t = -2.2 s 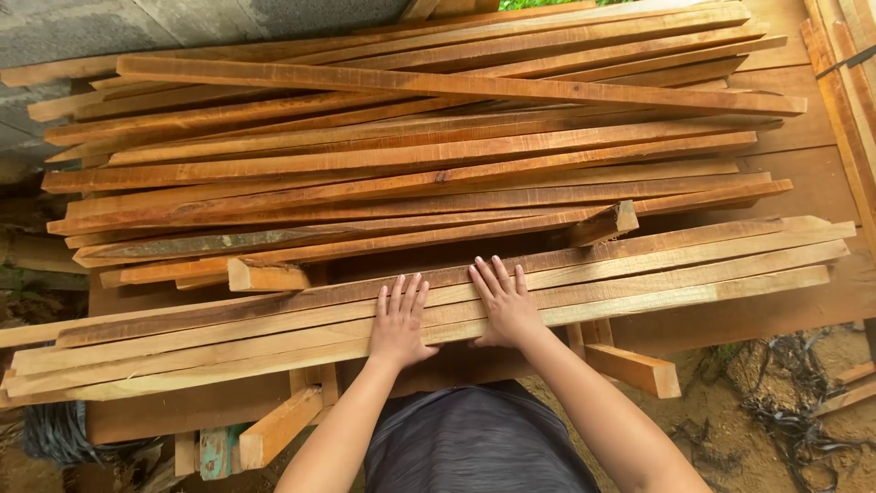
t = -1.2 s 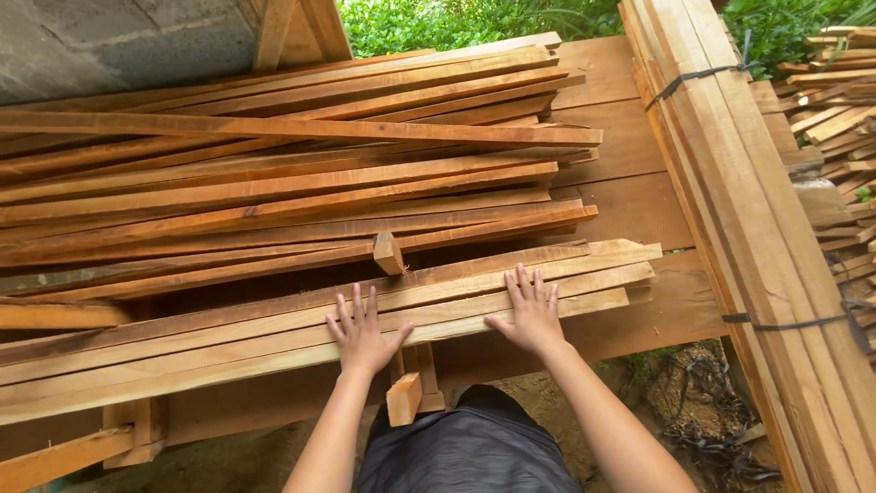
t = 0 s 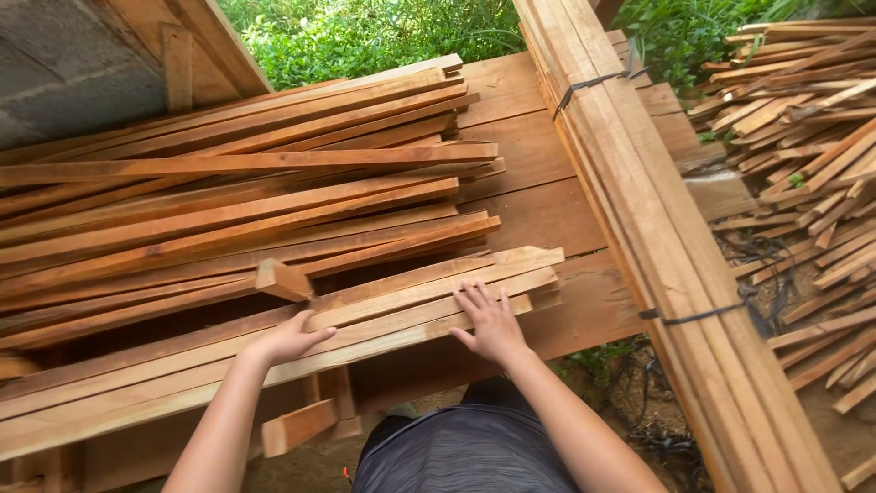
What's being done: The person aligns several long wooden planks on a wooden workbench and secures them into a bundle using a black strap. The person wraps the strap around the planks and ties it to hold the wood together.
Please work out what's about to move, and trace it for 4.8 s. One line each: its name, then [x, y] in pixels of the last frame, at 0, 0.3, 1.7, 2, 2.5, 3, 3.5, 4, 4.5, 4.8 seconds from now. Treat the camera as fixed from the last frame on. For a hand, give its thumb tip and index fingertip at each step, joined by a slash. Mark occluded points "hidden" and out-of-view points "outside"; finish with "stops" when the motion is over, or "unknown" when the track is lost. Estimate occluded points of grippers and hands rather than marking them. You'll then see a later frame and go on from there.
stack of long wooden planks: [260, 356] [310, 341] [326, 341] [331, 337] [330, 341] [334, 337] [333, 336] [297, 342] [279, 321] [270, 337]
left hand: [334, 332]/[311, 315] [467, 330]/[435, 263] [472, 345]/[457, 280] [470, 345]/[457, 280] [458, 353]/[452, 288] [459, 353]/[455, 288] [428, 367]/[431, 302] [404, 368]/[381, 306] [419, 303]/[398, 274] [422, 270]/[408, 283]
right hand: [451, 333]/[453, 294] [530, 299]/[545, 264] [508, 282]/[519, 283] [501, 280]/[520, 271] [564, 258]/[561, 249] [579, 250]/[559, 239] [561, 257]/[546, 243] [513, 277]/[493, 276] [524, 284]/[481, 294] [513, 291]/[482, 297]

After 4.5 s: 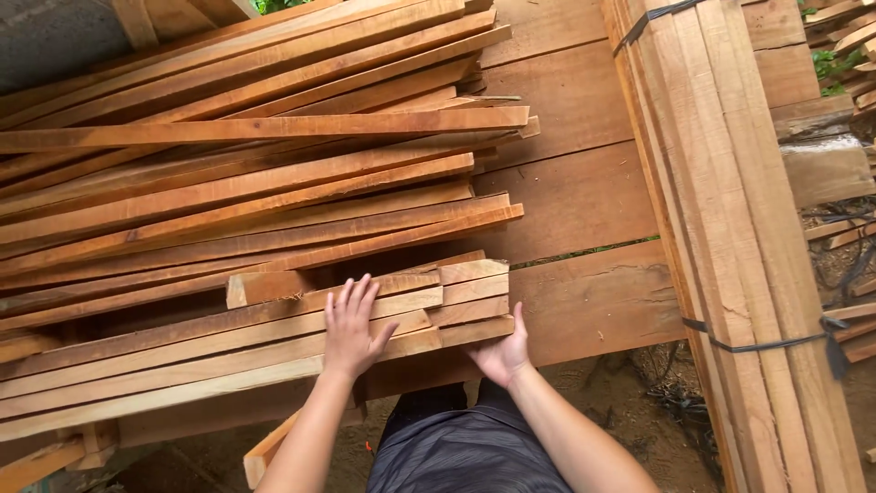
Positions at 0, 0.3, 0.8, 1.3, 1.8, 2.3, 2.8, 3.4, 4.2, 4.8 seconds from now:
stack of long wooden planks: [239, 349] [235, 362] [246, 362] [280, 360] [281, 359] [254, 375] [249, 377] [228, 388] [249, 368] [243, 358]
left hand: [400, 321]/[378, 284] [408, 276]/[396, 282] [430, 269]/[395, 292] [470, 261]/[443, 288] [470, 376]/[454, 298] [455, 368]/[449, 302] [446, 373]/[437, 307] [402, 381]/[388, 317] [420, 373]/[411, 301] [429, 366]/[409, 297]
right hand: [525, 298]/[477, 300] [511, 309]/[478, 303] [472, 317]/[471, 309] [519, 308]/[513, 303] [554, 274]/[557, 257] [511, 293]/[557, 273] [504, 290]/[538, 281] [468, 316]/[488, 297] [526, 260]/[520, 247] [516, 247]/[502, 266]

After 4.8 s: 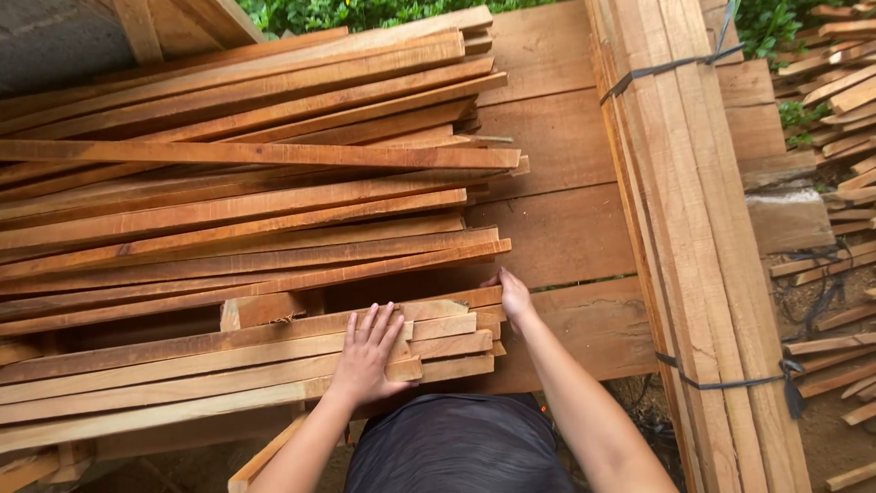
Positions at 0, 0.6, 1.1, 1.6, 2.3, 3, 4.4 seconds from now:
right hand: [504, 270]/[489, 288] [486, 313]/[510, 277] [493, 308]/[498, 278] [487, 291]/[483, 296] [493, 327]/[507, 297] [527, 293]/[504, 293] [497, 342]/[493, 326]

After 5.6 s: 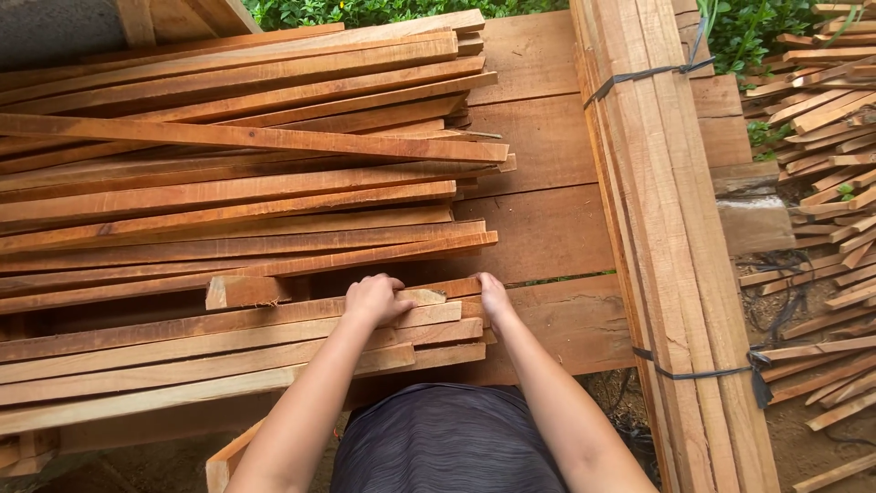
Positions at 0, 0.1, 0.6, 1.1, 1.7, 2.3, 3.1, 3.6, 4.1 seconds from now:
left hand: [411, 305]/[401, 290] [411, 305]/[402, 292] [413, 309]/[409, 290] [456, 307]/[452, 290] [453, 311]/[449, 292] [447, 316]/[443, 301] [475, 311]/[472, 296] [466, 339]/[462, 315] [461, 341]/[460, 315]
right hand: [475, 276]/[464, 278] [474, 278]/[463, 280] [469, 275]/[455, 269] [487, 259]/[458, 275] [487, 259]/[465, 275] [483, 259]/[463, 271] [478, 267]/[459, 277] [497, 276]/[483, 278] [489, 274]/[480, 282]

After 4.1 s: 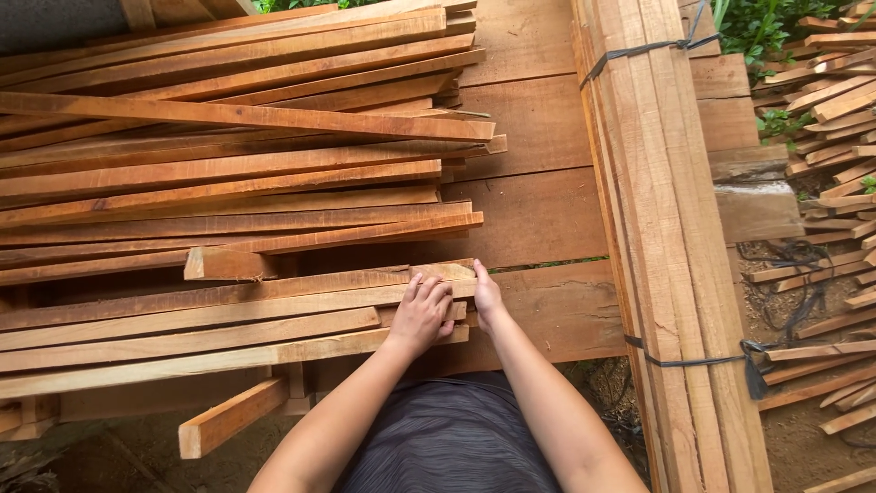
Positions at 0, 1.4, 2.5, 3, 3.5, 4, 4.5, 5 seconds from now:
left hand: [448, 324]/[448, 298] [458, 323]/[454, 300] [452, 344]/[449, 324] [449, 340]/[447, 319] [462, 343]/[463, 322] [427, 294]/[391, 258] [391, 297]/[372, 263] [384, 281]/[379, 271]
right hand: [476, 257]/[470, 268] [477, 253]/[465, 260] [485, 282]/[467, 287] [470, 279]/[466, 286] [487, 279]/[478, 290] [474, 261]/[473, 263] [474, 256]/[477, 255] [457, 260]/[447, 259]

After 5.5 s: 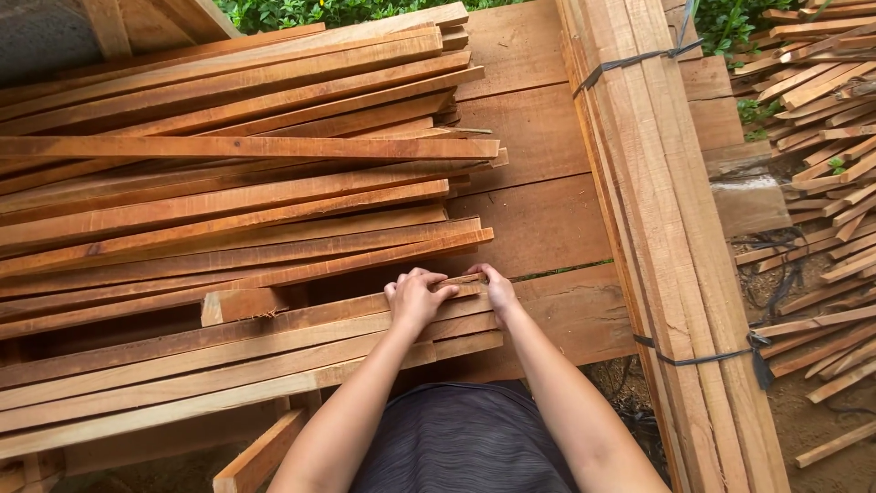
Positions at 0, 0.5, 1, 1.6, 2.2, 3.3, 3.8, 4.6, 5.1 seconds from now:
stack of long wooden planks: [239, 362] [235, 370] [223, 382] [217, 385] [247, 385] [251, 363] [254, 362] [253, 361] [264, 361]
left hand: [454, 290]/[447, 280] [466, 293]/[458, 281] [413, 386]/[387, 313] [377, 379]/[367, 317] [463, 359]/[445, 303] [456, 326]/[424, 283] [462, 355]/[450, 318] [475, 361]/[479, 318] [455, 308]/[433, 281]
right hand: [482, 269]/[462, 273] [475, 269]/[469, 273] [419, 319]/[426, 290] [403, 382]/[381, 321] [464, 368]/[460, 307] [477, 259]/[470, 273] [486, 257]/[473, 267] [482, 257]/[472, 267] [498, 253]/[478, 279]

